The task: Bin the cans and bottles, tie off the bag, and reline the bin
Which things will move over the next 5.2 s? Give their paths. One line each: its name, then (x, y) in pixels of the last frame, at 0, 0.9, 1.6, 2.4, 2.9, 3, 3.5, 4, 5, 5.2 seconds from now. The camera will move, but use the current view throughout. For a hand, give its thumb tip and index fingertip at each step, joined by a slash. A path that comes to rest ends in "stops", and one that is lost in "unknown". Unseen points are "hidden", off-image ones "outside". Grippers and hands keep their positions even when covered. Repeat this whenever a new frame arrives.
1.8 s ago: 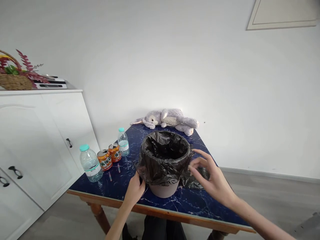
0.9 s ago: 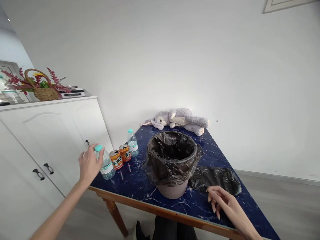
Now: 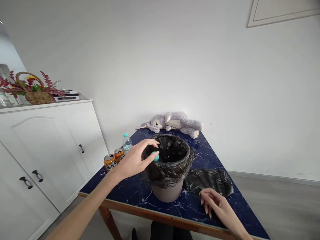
clear plastic bottle with teal cap: (127, 143) (134, 137) (170, 156) (179, 160) (179, 160) (179, 160) (179, 160) hidden hidden hidden
orange soda can: (119, 155) (119, 155) (119, 155) (123, 148) (157, 150) (157, 157) stops
orange soda can: (110, 163) (110, 163) (110, 163) (110, 163) (110, 163) (110, 163) (112, 164) (149, 135) (164, 152) (164, 152)
black trash bag: (168, 164) (168, 164) (168, 164) (168, 164) (168, 164) (168, 164) (168, 164) (168, 164) (163, 162) (165, 158)
left hand: (158, 153)/(160, 147) (135, 132)/(136, 128) (165, 155)/(173, 145) (126, 148)/(124, 142) (151, 149)/(145, 125) (141, 143)/(140, 128) (115, 161)/(112, 154) (151, 139)/(141, 125) (140, 140)/(144, 145) (143, 133)/(142, 136)
right hand: (202, 192)/(200, 197) (202, 192)/(200, 198) (202, 191)/(199, 198) (201, 192)/(201, 200) (201, 192)/(200, 200) (202, 192)/(200, 200) (202, 191)/(199, 198) (201, 192)/(199, 198) (190, 142)/(189, 149) (189, 133)/(192, 133)

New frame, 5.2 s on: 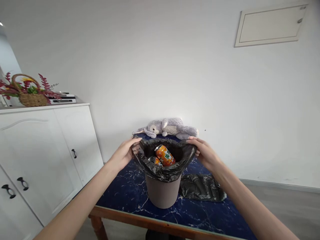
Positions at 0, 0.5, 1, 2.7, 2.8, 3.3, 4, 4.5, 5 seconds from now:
black trash bag: (163, 163) (167, 158) (163, 168) (166, 172) (167, 166) (164, 149) (164, 148) (164, 152) (163, 155)
left hand: (143, 139)/(142, 141) (127, 142)/(120, 143) unknown
right hand: (186, 140)/(189, 140) (219, 150)/(222, 149) (206, 155)/(208, 146) (190, 166)/(184, 159) (191, 155)/(185, 151) (199, 124)/(193, 128) (206, 104)/(197, 114) (170, 132)/(164, 133) (166, 137)/(165, 145)

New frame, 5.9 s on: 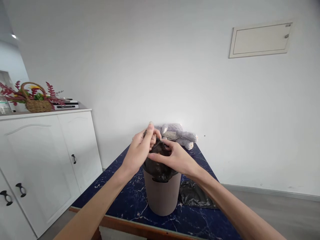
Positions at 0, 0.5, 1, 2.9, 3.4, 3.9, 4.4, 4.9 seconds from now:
black trash bag: (161, 164) (161, 158) (161, 156) (165, 158) (162, 160) (163, 159) (162, 161) (164, 162)
left hand: (155, 124)/(158, 140) (152, 148)/(142, 145) (155, 143)/(157, 145) (166, 156)/(164, 156) (153, 146)/(162, 150) (158, 149)/(165, 154) (157, 147)/(163, 154) (158, 151)/(162, 159)
right hand: (149, 156)/(153, 149) (154, 143)/(155, 149) (160, 137)/(162, 147) (162, 138)/(169, 155) (169, 132)/(178, 141) (162, 142)/(169, 149) (159, 146)/(168, 155) (163, 148)/(167, 158)

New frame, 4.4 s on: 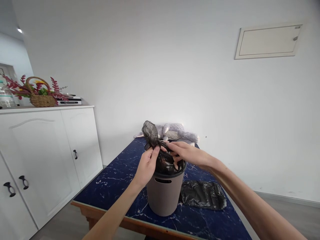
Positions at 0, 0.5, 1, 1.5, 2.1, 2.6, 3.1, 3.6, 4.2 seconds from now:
black trash bag: (165, 160) (167, 161) (167, 165) (168, 164) (167, 160) (164, 163) (165, 166) (164, 163) (170, 144)
left hand: (161, 146)/(166, 153) (161, 149)/(164, 158) (159, 154)/(162, 158) (162, 153)/(165, 155) (163, 145)/(167, 153) (160, 143)/(160, 152) (153, 146)/(154, 155) (135, 150)/(142, 150) (134, 184)/(134, 187)
right hand: (163, 144)/(172, 154) (167, 147)/(171, 157) (156, 145)/(167, 157) (171, 153)/(170, 157) (180, 154)/(171, 148) (181, 160)/(157, 144) (178, 166)/(169, 162) (164, 158)/(167, 161) (184, 117)/(185, 119)

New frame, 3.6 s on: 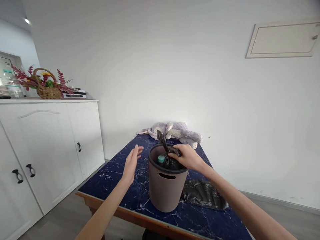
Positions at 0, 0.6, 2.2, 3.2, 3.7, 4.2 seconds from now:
black trash bag: (169, 160) (177, 141) (202, 165) stops
flat folded black trash bag: (204, 194) (204, 194) (205, 188) (197, 201) (196, 201) (202, 199)
left hand: (140, 145)/(146, 146) (136, 179)/(137, 182) (137, 178)/(138, 180) (136, 176)/(136, 178) stops
right hand: (169, 155)/(172, 158) (192, 115)/(192, 117) (218, 171)/(226, 168) (213, 202)/(216, 194) (214, 202)/(215, 200) (223, 201)/(226, 207)

